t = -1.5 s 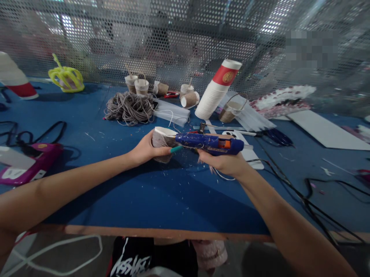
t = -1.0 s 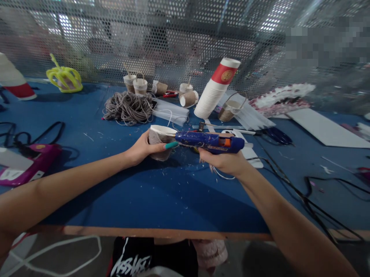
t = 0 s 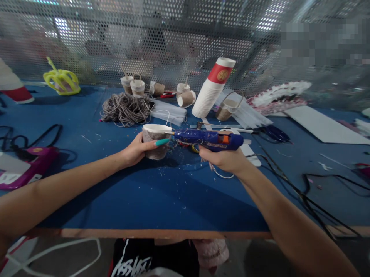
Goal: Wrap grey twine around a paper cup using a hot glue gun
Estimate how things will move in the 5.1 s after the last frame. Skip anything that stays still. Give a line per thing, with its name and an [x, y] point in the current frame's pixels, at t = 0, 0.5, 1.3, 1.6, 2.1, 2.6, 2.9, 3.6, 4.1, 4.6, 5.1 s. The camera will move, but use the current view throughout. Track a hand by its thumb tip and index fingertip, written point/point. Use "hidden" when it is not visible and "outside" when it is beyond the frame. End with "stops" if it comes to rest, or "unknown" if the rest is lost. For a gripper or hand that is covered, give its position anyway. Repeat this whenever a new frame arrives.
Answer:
blue hot glue gun: [209, 138] [210, 138] [212, 136] [214, 135] [216, 134] [216, 134] [216, 133] [205, 137] [209, 137] stops
left hand: [161, 143]/[165, 132] [160, 142]/[163, 130] [157, 140]/[164, 124] [154, 139]/[162, 127] [149, 135]/[160, 129] [147, 134]/[159, 128] [147, 135]/[160, 130] [155, 136]/[157, 123] [158, 139]/[163, 129] [159, 141]/[164, 132] [159, 140]/[160, 130]
right hand: [196, 148]/[209, 151] [199, 147]/[211, 149] [201, 144]/[212, 147] [202, 144]/[214, 149] [204, 142]/[218, 144] [205, 143]/[220, 144] [203, 143]/[219, 145] [198, 147]/[208, 132] [168, 152]/[170, 137] [182, 142]/[172, 136] [185, 142]/[187, 160]

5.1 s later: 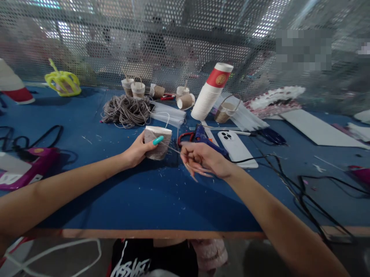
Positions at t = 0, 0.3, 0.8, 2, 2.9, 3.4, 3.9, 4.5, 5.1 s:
left hand: [160, 142]/[160, 132] [161, 142]/[162, 129] [155, 134]/[161, 131] [154, 140]/[163, 129] [151, 135]/[163, 125] [151, 136]/[164, 126] [160, 150]/[163, 129] [157, 143]/[163, 135] [155, 138]/[168, 139]
right hand: [185, 144]/[187, 161] [189, 138]/[191, 153] [187, 135]/[188, 151] [183, 137]/[183, 154] [180, 134]/[183, 150] [182, 132]/[182, 148] [180, 132]/[181, 147] [179, 134]/[180, 148] [180, 136]/[179, 149]

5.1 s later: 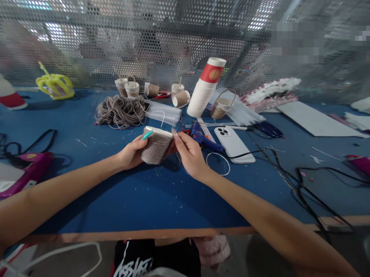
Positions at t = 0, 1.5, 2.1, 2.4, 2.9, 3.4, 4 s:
left hand: [149, 138]/[163, 137] [146, 130]/[160, 135] [148, 134]/[161, 135] [150, 138]/[159, 134] [157, 145]/[159, 133] [159, 145]/[160, 133] [161, 147]/[158, 133]
right hand: [173, 134]/[174, 148] [178, 155]/[176, 144] [177, 156]/[175, 146] stops

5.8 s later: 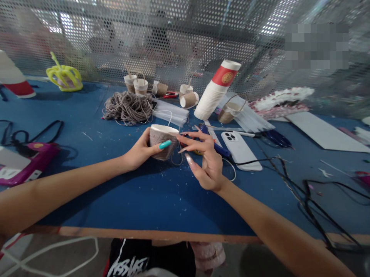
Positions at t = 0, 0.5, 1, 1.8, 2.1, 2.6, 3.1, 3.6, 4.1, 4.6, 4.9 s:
left hand: [167, 142]/[163, 131] [164, 143]/[165, 132] [164, 147]/[170, 133] [159, 138]/[171, 134] [157, 138]/[171, 134] [155, 135]/[170, 136] [155, 128]/[169, 134] [154, 127]/[170, 134] stops
right hand: [187, 159]/[183, 152] [183, 161]/[192, 141] [169, 167]/[183, 137] [169, 167]/[185, 139] [168, 168]/[186, 138] [170, 169]/[191, 140] [182, 165]/[186, 162] [192, 163]/[192, 159] [193, 163]/[191, 160] [196, 166]/[193, 163] [192, 165]/[190, 166]

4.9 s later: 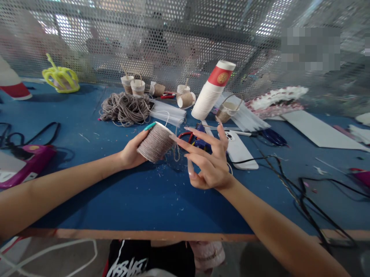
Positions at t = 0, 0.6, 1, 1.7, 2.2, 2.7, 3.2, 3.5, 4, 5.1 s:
twine-wrapped paper cup: [156, 143] [155, 142] [155, 142] [163, 147] [175, 138] [175, 139] [158, 136] [154, 132] [154, 132] [156, 136]
blue hot glue gun: [204, 137] [204, 137] [204, 137] [204, 137] [204, 137] [204, 137] [204, 137] [204, 137] [204, 137] [217, 121]
left hand: [148, 127]/[166, 133] [148, 126]/[167, 132] [146, 125]/[167, 132] [153, 130]/[169, 140] [145, 124]/[154, 124] [147, 138]/[154, 134] [165, 149]/[153, 121] [163, 145]/[149, 118] [158, 135]/[152, 123] [164, 143]/[156, 127]
right hand: [188, 165]/[186, 165] [193, 165]/[191, 168] [194, 170]/[189, 162] [165, 166]/[187, 127] [177, 153]/[186, 123] [177, 153]/[182, 123] [170, 160]/[183, 124] [178, 156]/[182, 138] [203, 136]/[207, 125] [213, 136]/[214, 137]

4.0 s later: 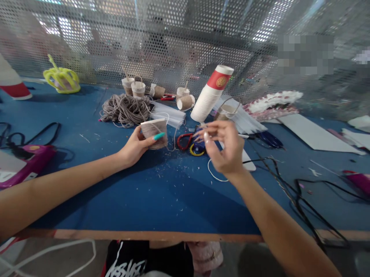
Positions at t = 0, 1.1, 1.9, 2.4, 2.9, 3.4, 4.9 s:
blue hot glue gun: [204, 138] [216, 123] [197, 146] [196, 146] [196, 146] [199, 145] [205, 143]
left hand: [159, 136]/[152, 124] [164, 144]/[156, 129] [168, 151]/[157, 130] [167, 152]/[156, 131] [167, 150]/[157, 131] [166, 149]/[158, 132] [159, 144]/[160, 132]
right hand: [202, 137]/[206, 127] [212, 138]/[213, 139] [183, 152]/[190, 154] [185, 153]/[192, 156] [186, 154]/[195, 157] [188, 152]/[196, 154] [194, 152]/[204, 155]

